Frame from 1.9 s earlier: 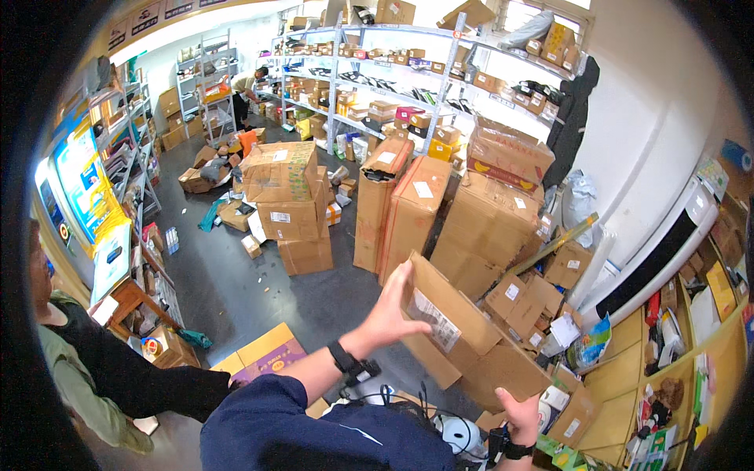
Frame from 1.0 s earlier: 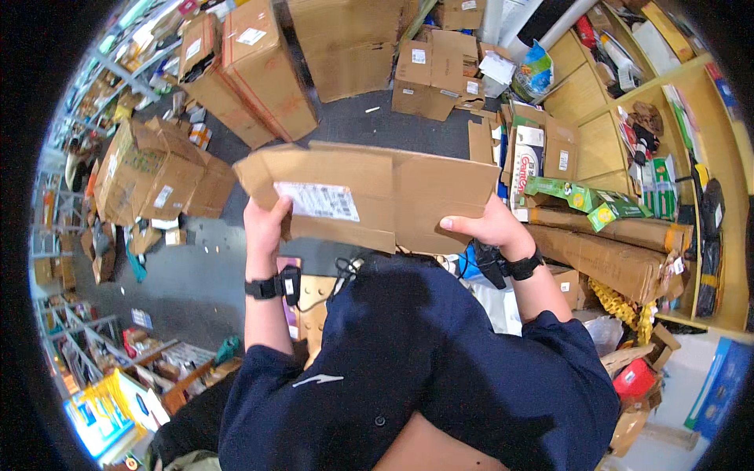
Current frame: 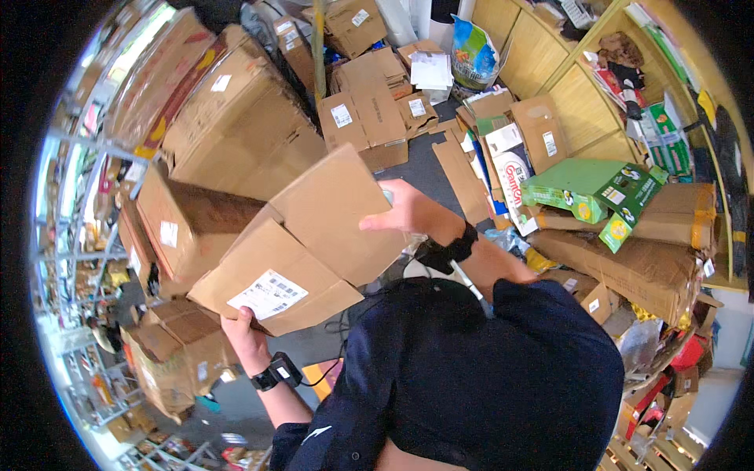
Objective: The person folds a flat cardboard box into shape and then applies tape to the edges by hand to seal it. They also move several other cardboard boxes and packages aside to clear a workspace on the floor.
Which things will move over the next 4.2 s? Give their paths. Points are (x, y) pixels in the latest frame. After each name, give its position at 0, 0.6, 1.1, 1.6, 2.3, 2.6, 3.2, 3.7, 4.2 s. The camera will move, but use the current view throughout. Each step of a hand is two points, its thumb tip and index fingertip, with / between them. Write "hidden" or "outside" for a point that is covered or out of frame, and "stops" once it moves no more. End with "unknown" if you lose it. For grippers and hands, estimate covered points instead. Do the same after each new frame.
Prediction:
flattened cardboard box with white shipping label: (304, 247) (368, 138) (392, 104) (364, 70) (364, 70) hidden hidden hidden hidden
small box cutter: (388, 195) (461, 90) (450, 51) (395, 77) (308, 135) (273, 165) (241, 300) (282, 386) (353, 456)
left hand: (245, 308)/(236, 287) (309, 90)/(305, 88) (326, 69)/(313, 73) (314, 122)/(307, 133) (299, 160)/(306, 166) (275, 252)/(280, 258) (298, 343)/(303, 340) (334, 358)/(336, 357) (417, 426)/(420, 423)
right hand: (365, 231)/(357, 199) (443, 92)/(441, 89) (434, 53)/(436, 55) (411, 47)/(418, 52) (354, 93)/(363, 91) (280, 179)/(284, 165) (254, 302)/(246, 293) (293, 381)/(281, 379) (363, 453)/(355, 448)

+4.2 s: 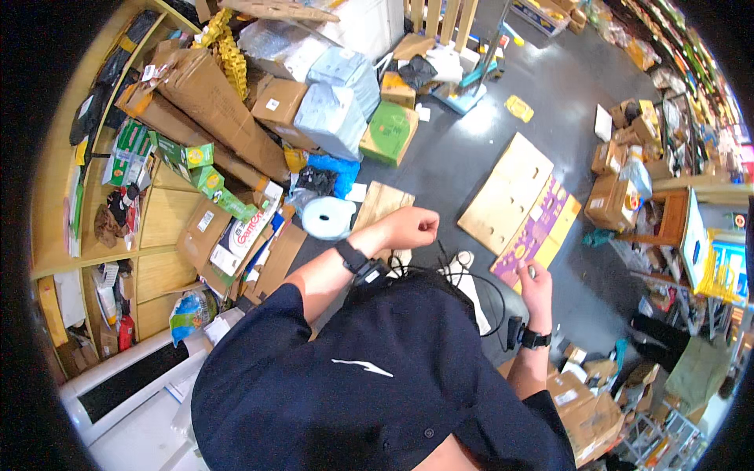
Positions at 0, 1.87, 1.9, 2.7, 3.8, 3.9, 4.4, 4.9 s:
crumpled black plastic bag: (417, 72) (417, 72) (417, 72) (442, 90) (440, 107) stops
white plastic mailer bag: (444, 64) (444, 64) (444, 64) (444, 64) (423, 69) (422, 70) (414, 73) (414, 73)
left hand: (432, 239)/(429, 237) (352, 113)/(320, 110) (351, 114)/(320, 110) unknown
right hand: (520, 263)/(520, 272) (435, 92)/(433, 94) (431, 93)/(429, 94) (435, 105)/(422, 102) (438, 66)/(438, 69) (434, 68)/(431, 71) (414, 63)/(417, 67) (409, 56)/(411, 61)

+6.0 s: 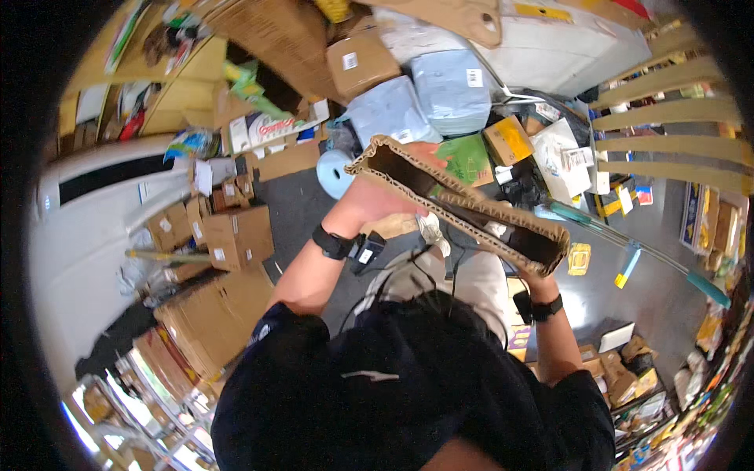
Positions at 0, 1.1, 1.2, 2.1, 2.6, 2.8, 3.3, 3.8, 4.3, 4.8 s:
plain flattened brown cardboard box: (457, 203) outside outside (180, 419) (156, 377) (148, 348) (141, 302) (109, 303) (132, 245) (165, 244)
small box cutter: hidden (468, 336) (457, 347) hidden hidden hidden hidden hidden hidden hidden
left hand: (430, 199)/(435, 151) (324, 386)/(313, 344) (316, 392)/(310, 349) (194, 378)/(192, 365) (203, 360)/(202, 352) (190, 352)/(192, 345) (181, 325)/(185, 315) (150, 279)/(154, 278) (176, 306)/(171, 318) (178, 311)/(169, 319)
right hand: (504, 245)/(512, 228) (435, 346)/(432, 323) (422, 357)/(414, 330) (195, 331)/(182, 318) (180, 338)/(182, 329) (166, 327)/(171, 317) (149, 292)/(157, 285) (142, 228)/(145, 221) (160, 190)/(164, 187) (195, 204)/(197, 200)

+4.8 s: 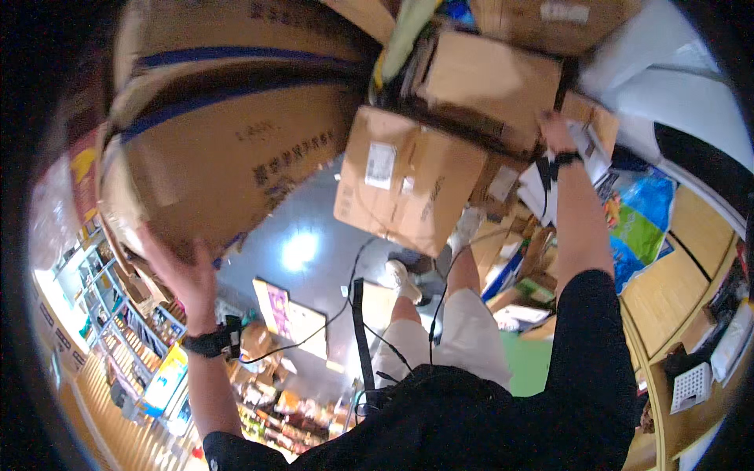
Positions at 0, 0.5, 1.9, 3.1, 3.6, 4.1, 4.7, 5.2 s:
plain flattened brown cardboard box: (489, 85) (478, 96) (490, 98) stops
left hand: (193, 236)/(145, 222) (184, 251)/(136, 246) (192, 209)/(149, 197) (343, 393)/(347, 391) (276, 374)/(280, 371) (311, 366)/(317, 361) (312, 367)/(318, 362) (326, 365)/(330, 362)
right hand: (537, 115)/(544, 112) (495, 92)/(492, 73) (485, 275)/(492, 272) (262, 366)/(257, 360) (236, 353)/(237, 349) (253, 308)/(252, 300) (256, 306)/(254, 298) (226, 309)/(223, 299)

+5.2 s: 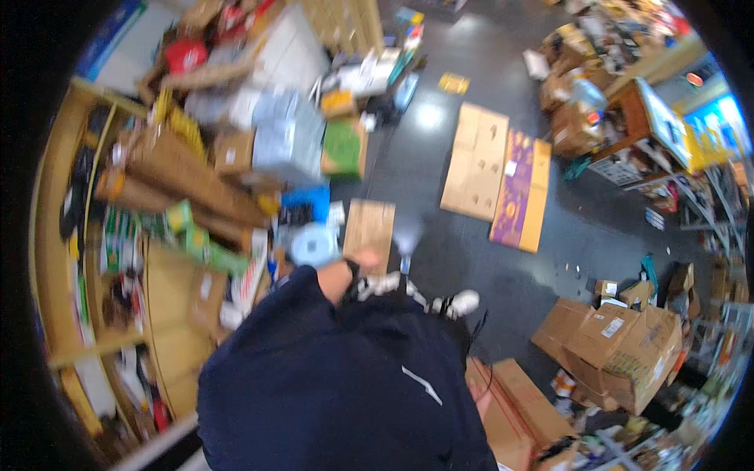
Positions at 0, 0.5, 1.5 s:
left hand: (379, 267)/(375, 269) (404, 330)/(404, 338) (326, 421)/(334, 418)
right hand: (473, 382)/(471, 389) (557, 345)/(563, 352) (372, 301)/(383, 295)

